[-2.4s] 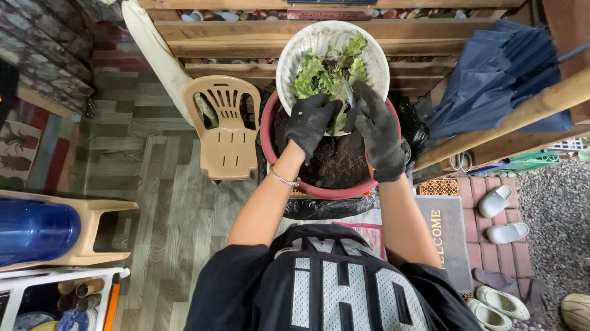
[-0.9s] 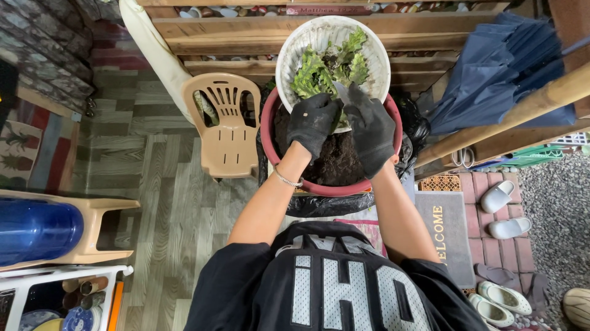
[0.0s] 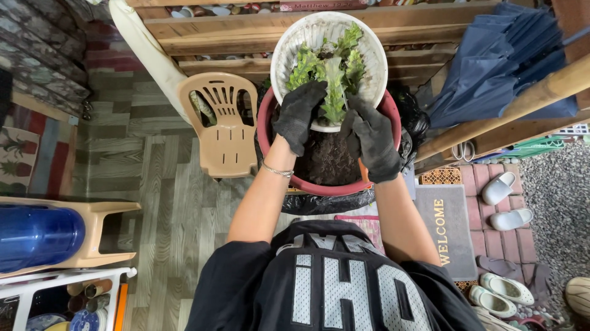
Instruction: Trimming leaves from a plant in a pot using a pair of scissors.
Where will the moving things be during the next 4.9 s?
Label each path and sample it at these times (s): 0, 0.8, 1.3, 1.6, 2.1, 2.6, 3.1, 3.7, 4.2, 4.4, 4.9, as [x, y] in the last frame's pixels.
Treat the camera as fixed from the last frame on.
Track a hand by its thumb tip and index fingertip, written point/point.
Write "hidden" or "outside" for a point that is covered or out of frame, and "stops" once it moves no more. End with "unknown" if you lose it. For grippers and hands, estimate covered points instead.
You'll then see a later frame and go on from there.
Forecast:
orange-handled knife: [356, 133] [353, 117] [354, 120] [358, 116] [356, 120] [353, 120] [353, 117] [352, 117] [363, 130] [359, 133] [352, 120]
left hand: [321, 89]/[325, 82] [330, 96]/[328, 89] [332, 104]/[326, 106] [322, 91]/[323, 89] [326, 92]/[329, 89] [318, 93]/[324, 90] [327, 92]/[328, 86] [332, 100]/[331, 100] [330, 96]/[328, 100] [329, 95]/[327, 96] [331, 99]/[328, 102]
right hand: [357, 118]/[346, 98] [351, 118]/[351, 98] [355, 119]/[356, 98] [358, 119]/[358, 97] [357, 120]/[356, 99] [353, 121]/[353, 99] [352, 122]/[351, 100] [348, 116]/[353, 94] [371, 116]/[351, 95] [362, 118]/[348, 102] [349, 118]/[349, 98]

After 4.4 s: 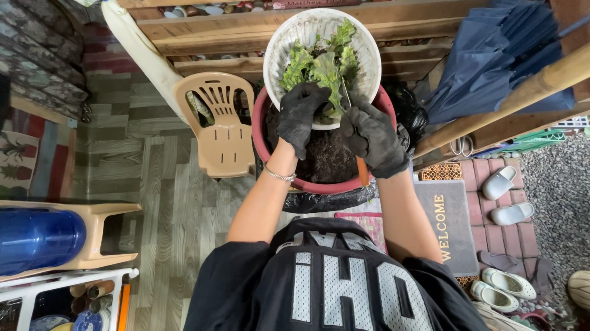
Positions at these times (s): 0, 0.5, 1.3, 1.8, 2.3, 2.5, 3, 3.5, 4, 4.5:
orange-handled knife: [355, 129] [348, 116] [354, 127] [351, 125] [362, 128] [347, 120] [351, 133] [345, 117] [354, 130] [351, 135]
left hand: [325, 91]/[322, 93] [327, 95]/[324, 98] [331, 97]/[326, 96] [331, 99]/[320, 102] [319, 88]/[314, 91] [319, 86]/[315, 92] [322, 88]/[318, 93] [320, 91]/[315, 90] [325, 89]/[326, 90] [315, 82]/[320, 72]
right hand: [357, 113]/[343, 97] [345, 114]/[345, 93] [368, 115]/[353, 94] [355, 110]/[348, 99] [368, 107]/[347, 90] [342, 124]/[345, 88] [351, 118]/[342, 97] [344, 116]/[345, 99] [361, 106]/[344, 130] [351, 104]/[337, 117]

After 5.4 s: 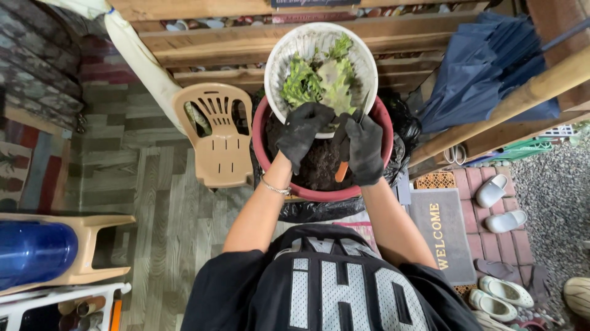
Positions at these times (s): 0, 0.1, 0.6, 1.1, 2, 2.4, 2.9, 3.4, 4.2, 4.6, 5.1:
orange-handled knife: [353, 140] [354, 140] [353, 141] [352, 141] [352, 142] [351, 145] [352, 144] [353, 140] [364, 135] [375, 116] [372, 119]
spiky green plant cutting: [336, 89] [336, 88] [340, 90] [340, 90] [337, 92] [335, 94] [334, 94] [333, 96] [331, 97] [340, 103] [341, 104]
left hand: [328, 117]/[330, 114] [324, 117]/[328, 113] [324, 110]/[329, 111] [318, 109]/[321, 105] [315, 96]/[320, 91] [308, 88]/[317, 84] [318, 89]/[316, 86] [316, 85]/[313, 87] [327, 104]/[324, 99] [337, 110]/[332, 101] [336, 112]/[330, 102]
right hand: [348, 118]/[339, 118] [347, 121]/[338, 118] [347, 120]/[338, 119] [348, 118]/[338, 115] [346, 122]/[337, 120] [347, 121]/[338, 122] [345, 126]/[337, 125] [341, 125]/[337, 122] [358, 114]/[349, 108] [366, 102]/[356, 100] [361, 101]/[356, 99]

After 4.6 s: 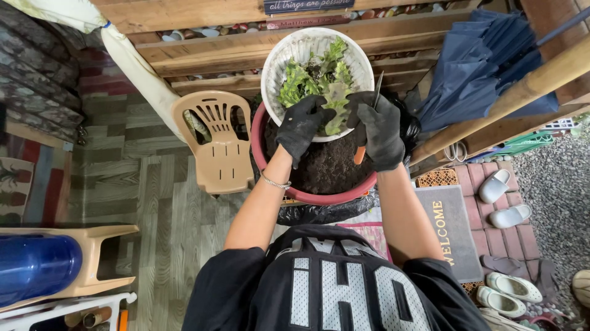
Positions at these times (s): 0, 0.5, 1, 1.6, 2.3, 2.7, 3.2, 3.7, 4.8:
orange-handled knife: [371, 118] [368, 121] [369, 125] [373, 123] [362, 125] [356, 133] [355, 127] [343, 135] [354, 134]
spiky green plant cutting: [336, 106] [337, 107] [337, 104] [338, 108] [336, 111] [329, 109] [324, 113] [317, 106] [319, 104]
left hand: [333, 113]/[328, 105] [332, 115]/[326, 105] [333, 110]/[329, 102] [333, 112]/[335, 107] [330, 113]/[330, 106] [323, 113]/[322, 106] [318, 117]/[317, 113] [312, 110]/[310, 101] [315, 109]/[311, 100]
right hand: [361, 104]/[352, 102] [356, 103]/[351, 102] [360, 103]/[354, 97] [371, 113]/[365, 91] [356, 121]/[351, 97] [354, 114]/[343, 97] [351, 108]/[336, 108] [338, 125]/[330, 104] [347, 116]/[332, 102]

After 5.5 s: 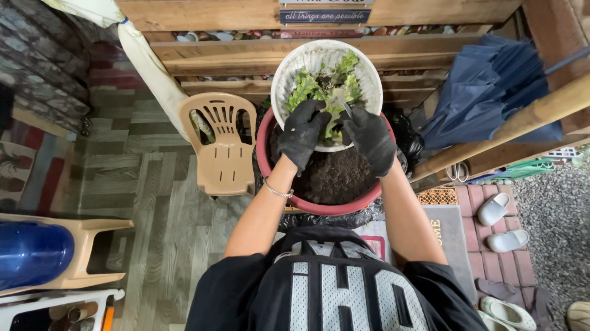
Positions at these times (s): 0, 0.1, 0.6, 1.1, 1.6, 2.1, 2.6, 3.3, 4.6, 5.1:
left hand: [327, 114]/[323, 105] [327, 114]/[323, 105] [328, 115]/[325, 106] [327, 116]/[324, 106] [320, 114]/[319, 106] [324, 114]/[322, 105] [325, 111]/[322, 108] [323, 117]/[331, 106] [323, 122]/[324, 119] [317, 103]/[318, 98]
right hand: [346, 120]/[346, 120] [346, 120]/[346, 119] [344, 119]/[348, 114] [344, 118]/[347, 115] [353, 120]/[344, 114] [357, 118]/[346, 117] [341, 129]/[341, 114] [348, 126]/[336, 127] [350, 128]/[352, 116] [352, 127]/[355, 117]

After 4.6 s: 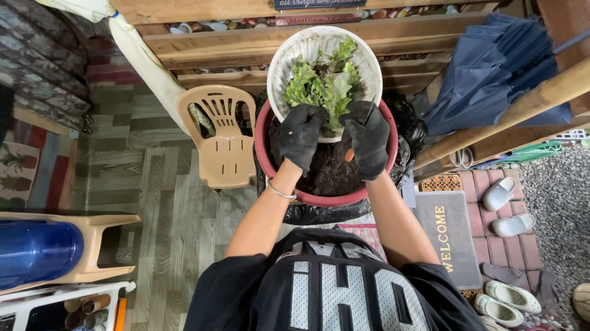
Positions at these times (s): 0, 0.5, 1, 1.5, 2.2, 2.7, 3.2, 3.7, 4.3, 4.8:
spiky green plant cutting: [336, 101] [339, 101] [340, 103] [336, 106] [334, 108] [345, 100] [343, 100] [350, 100] [349, 101] [343, 101]
left hand: [320, 115]/[321, 112] [314, 95]/[315, 91] [323, 97]/[326, 95] [311, 91]/[320, 90] [316, 90]/[319, 88] [324, 101]/[329, 106] [328, 114]/[325, 114] [324, 108]/[324, 109] [328, 120]/[333, 120] [325, 117]/[330, 118]
right hand: [348, 121]/[351, 108] [351, 120]/[353, 109] [353, 123]/[354, 110] [352, 125]/[353, 112] [351, 128]/[351, 115] [360, 118]/[361, 107] [352, 119]/[356, 109] [362, 115]/[362, 107] stops

